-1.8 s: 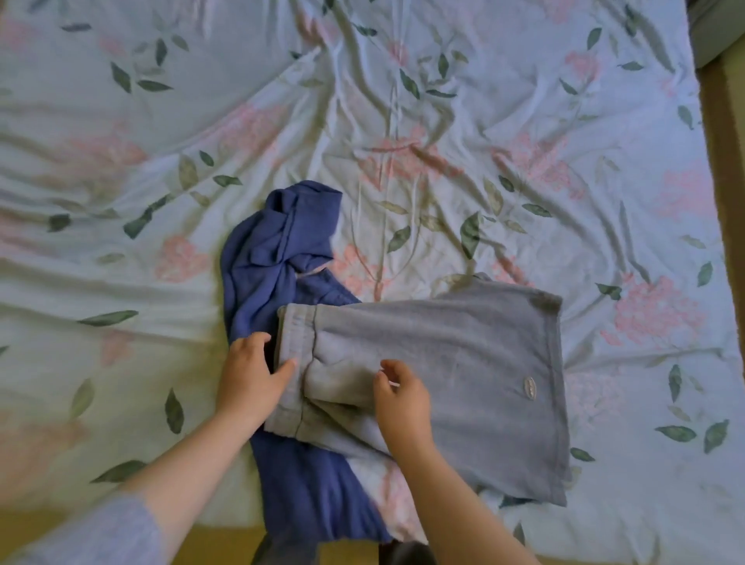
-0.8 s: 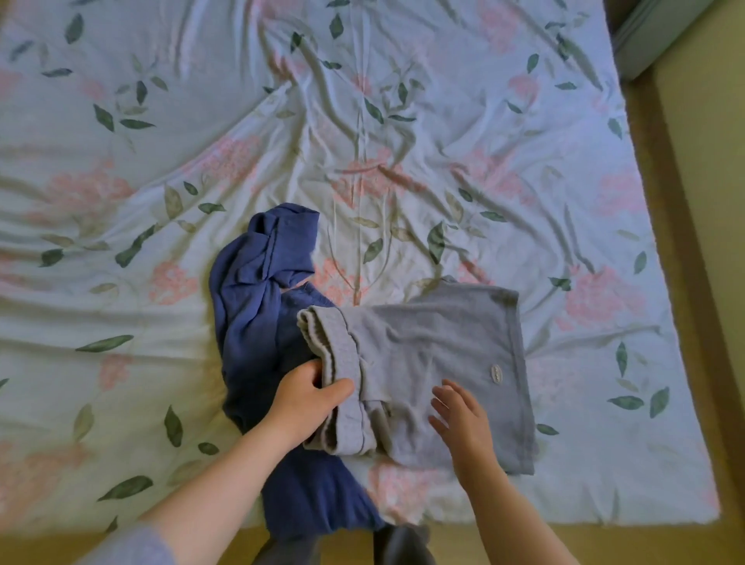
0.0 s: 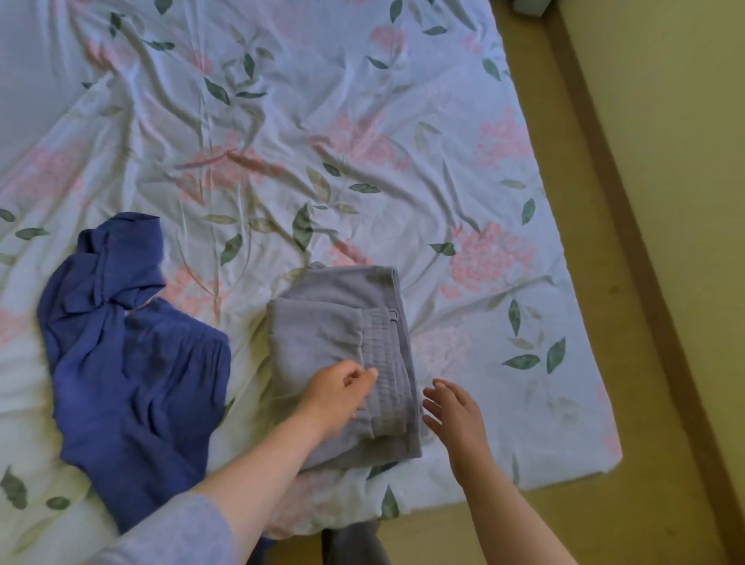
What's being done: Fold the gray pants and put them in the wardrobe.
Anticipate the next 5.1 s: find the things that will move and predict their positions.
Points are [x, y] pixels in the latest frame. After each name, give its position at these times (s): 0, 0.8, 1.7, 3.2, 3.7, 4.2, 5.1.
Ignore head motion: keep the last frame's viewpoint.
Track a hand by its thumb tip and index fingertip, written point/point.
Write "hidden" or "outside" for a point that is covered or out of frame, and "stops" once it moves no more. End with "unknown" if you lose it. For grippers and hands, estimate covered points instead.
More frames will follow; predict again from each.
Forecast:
gray pants: [340, 350] [340, 370] [330, 374] hidden hidden hidden hidden
left hand: [371, 373]/[364, 391] [305, 378]/[273, 373] [287, 355]/[266, 334] unknown
right hand: [437, 387]/[432, 381] [384, 387]/[404, 385] [371, 353]/[389, 348] unknown

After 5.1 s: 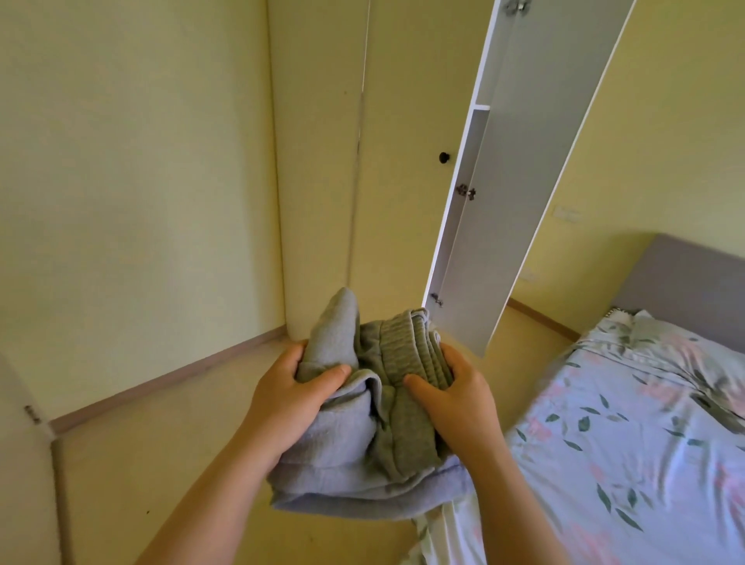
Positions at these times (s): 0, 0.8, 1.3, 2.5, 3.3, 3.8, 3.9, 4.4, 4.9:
gray pants: [367, 414] [404, 302] [441, 282] [550, 231] [519, 171] [500, 112] [497, 104] [476, 78] [433, 87]
left hand: [345, 361]/[333, 346] [397, 267]/[391, 267] [441, 250]/[439, 249] [548, 211]/[545, 209] [515, 154]/[510, 153] [500, 95]/[494, 90] [496, 87]/[493, 81] [476, 59]/[471, 53] [428, 68]/[417, 74]
right hand: [408, 372]/[421, 345] [434, 288]/[445, 277] [471, 275]/[488, 269] [574, 224]/[585, 218] [532, 161]/[534, 154] [513, 101]/[516, 88] [510, 91]/[513, 77] [486, 63]/[488, 49] [446, 75]/[442, 73]

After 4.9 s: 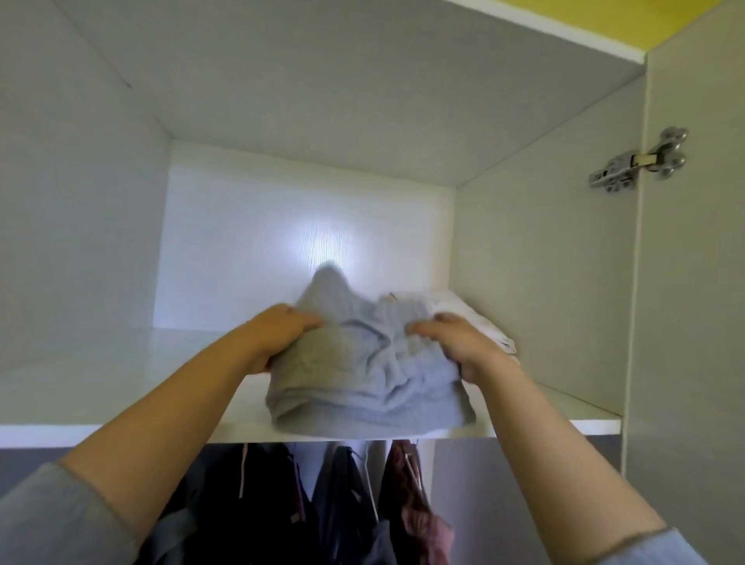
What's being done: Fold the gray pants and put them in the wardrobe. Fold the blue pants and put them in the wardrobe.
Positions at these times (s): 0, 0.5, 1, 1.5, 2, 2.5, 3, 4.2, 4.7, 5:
gray pants: [367, 361] [370, 389] [372, 385] [367, 367] [358, 354] [351, 346] [349, 345] [328, 344] [328, 344] hidden
left hand: [326, 318]/[313, 329] [363, 421]/[369, 361] [363, 416]/[370, 369] [359, 388]/[362, 359] [350, 369]/[352, 347] [343, 356]/[345, 340] [342, 353]/[337, 339] [294, 518]/[297, 489] unknown
right hand: [410, 331]/[407, 325] [393, 394]/[385, 356] [399, 419]/[384, 375] [391, 388]/[376, 361] [375, 369]/[366, 345] [364, 356]/[359, 340] [363, 351]/[362, 332] [356, 506]/[353, 475] unknown

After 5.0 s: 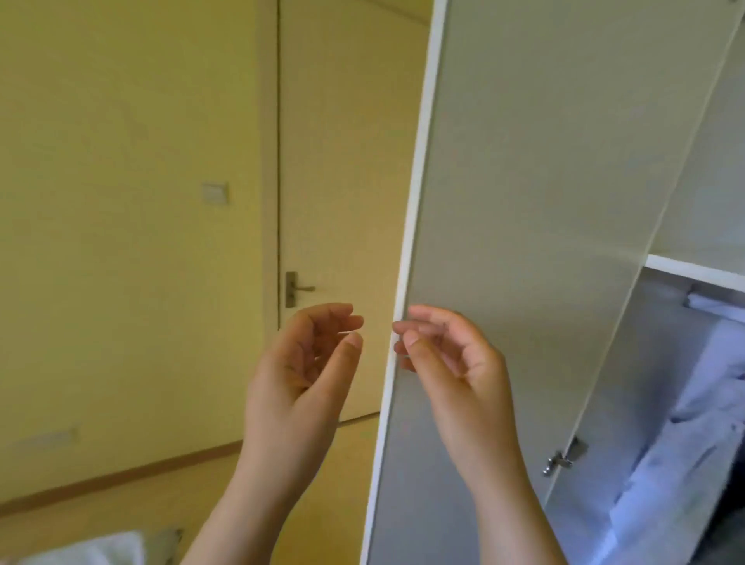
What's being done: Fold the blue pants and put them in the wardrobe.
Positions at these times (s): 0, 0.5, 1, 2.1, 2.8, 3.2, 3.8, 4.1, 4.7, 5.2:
left hand: [358, 338]/[359, 315] [162, 318]/[163, 298] [96, 298]/[91, 283] [162, 236]/[160, 227] [113, 222]/[110, 214] [58, 225]/[52, 219] outside outside outside outside
right hand: [410, 338]/[406, 312] [215, 304]/[213, 287] [138, 279]/[136, 268] [185, 230]/[182, 226] [129, 218]/[125, 214] [68, 221]/[63, 218] outside outside outside outside

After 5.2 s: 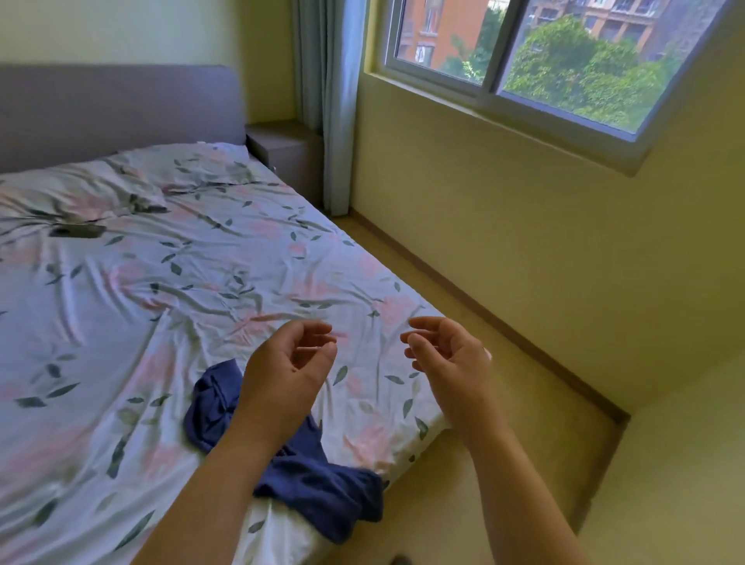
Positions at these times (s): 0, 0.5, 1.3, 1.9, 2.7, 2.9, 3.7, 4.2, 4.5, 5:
blue pants: [291, 457] [291, 457] [291, 457] [291, 457] [287, 441] [294, 416] [305, 224] [335, 164] [323, 156] [330, 129]
left hand: [330, 342]/[334, 329] [309, 323]/[309, 315] [236, 388]/[235, 383] [248, 417]/[248, 409] [260, 401]/[260, 394] [260, 381]/[260, 376] [275, 209]/[257, 198] [303, 151]/[299, 144] [242, 63]/[240, 64] outside
right hand: [413, 336]/[410, 323] [382, 284]/[375, 276] [308, 347]/[303, 348] [296, 379]/[293, 383] [304, 378]/[303, 378] [304, 349]/[304, 348] [285, 117]/[297, 113] [335, 10]/[345, 8] [370, 17]/[379, 15] outside

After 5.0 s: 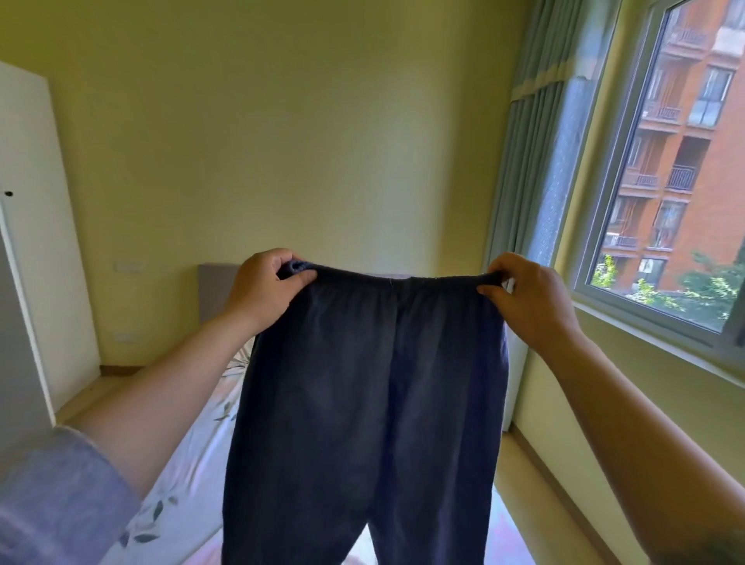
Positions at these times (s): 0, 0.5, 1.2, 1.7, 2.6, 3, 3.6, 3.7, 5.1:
blue pants: [372, 425] [367, 434] [388, 454] [393, 430] [386, 453] [357, 466] [336, 461] [330, 455] [351, 461]
left hand: [312, 271]/[309, 273] [305, 268]/[295, 285] [333, 293]/[337, 304] [367, 294]/[375, 312] [385, 328]/[399, 332] [353, 312]/[347, 333] [372, 315]/[371, 324] [371, 315]/[374, 322] [367, 338]/[362, 341]
right hand: [481, 283]/[487, 280] [480, 292]/[489, 292] [460, 345]/[453, 345] [440, 321]/[428, 315] [395, 312]/[403, 313] [420, 359]/[414, 350] [415, 349]/[414, 293] [404, 352]/[415, 307] [403, 340]/[401, 324]

